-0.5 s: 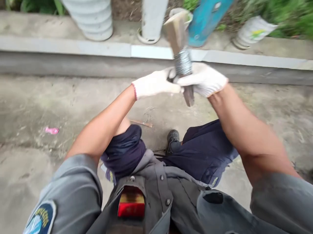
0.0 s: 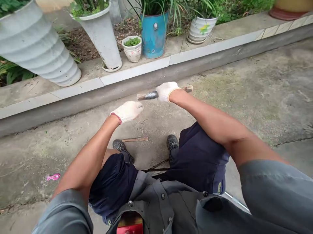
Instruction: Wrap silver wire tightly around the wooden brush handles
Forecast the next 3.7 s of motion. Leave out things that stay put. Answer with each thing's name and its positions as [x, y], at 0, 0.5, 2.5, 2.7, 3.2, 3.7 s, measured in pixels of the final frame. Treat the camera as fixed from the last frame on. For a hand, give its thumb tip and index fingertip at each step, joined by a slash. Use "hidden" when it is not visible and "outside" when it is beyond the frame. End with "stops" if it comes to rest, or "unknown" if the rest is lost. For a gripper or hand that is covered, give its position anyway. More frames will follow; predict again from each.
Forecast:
wooden handle wrapped in silver wire: [161, 93] [152, 101] [151, 100] [154, 88] [150, 90] [144, 93]
left hand: [141, 108]/[141, 114] [152, 106]/[151, 112] [149, 110]/[145, 116] [151, 111]/[148, 118] [145, 110]/[140, 115] [152, 109]/[147, 117]
right hand: [159, 100]/[160, 96] [158, 113]/[163, 109] [164, 107]/[168, 103] [164, 96]/[166, 93] unknown

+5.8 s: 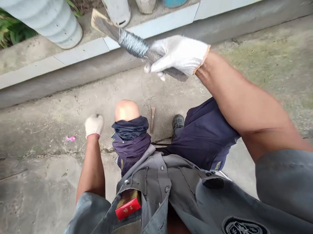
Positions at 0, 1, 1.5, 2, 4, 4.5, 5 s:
wooden handle wrapped in silver wire: [139, 47] hidden hidden [148, 74] hidden [170, 54] [171, 84]
left hand: [106, 115]/[107, 116] [151, 72]/[151, 80] [161, 83]/[162, 88] [159, 93]/[159, 96] [152, 91]/[153, 92] [154, 88]/[157, 92] [156, 90]/[153, 96]

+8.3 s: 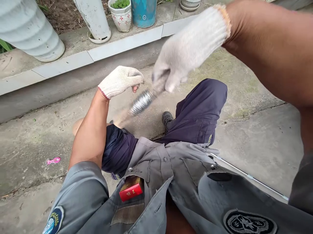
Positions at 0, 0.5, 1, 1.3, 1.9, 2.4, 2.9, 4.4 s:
wooden handle wrapped in silver wire: [154, 82] [151, 71] [133, 53] [151, 57] [133, 41] [157, 102] [140, 50] [143, 53]
left hand: [142, 73]/[145, 78] [140, 76]/[141, 83] [146, 77]/[144, 83] [143, 76]/[143, 81] [143, 76]/[143, 82] [141, 79]/[141, 84] [137, 67]/[138, 73] [142, 73]/[142, 82]

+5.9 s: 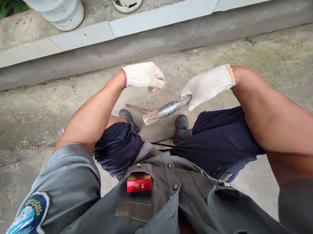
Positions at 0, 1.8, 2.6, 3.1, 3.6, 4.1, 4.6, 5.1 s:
wooden handle wrapped in silver wire: [171, 108] hidden hidden [174, 92] [168, 71] [167, 81] [171, 63] [152, 62]
left hand: [159, 88]/[156, 90] [159, 89]/[153, 93] [160, 90]/[155, 94] [162, 97]/[162, 97] [162, 96]/[160, 99] [158, 116]/[152, 113] unknown

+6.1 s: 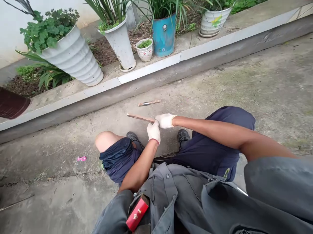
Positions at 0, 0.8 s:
bare wooden stick: [144, 119] [145, 102]
left hand: [158, 119]/[157, 120] [145, 98]/[142, 102]
right hand: [160, 129]/[158, 125] [149, 122]/[154, 121]

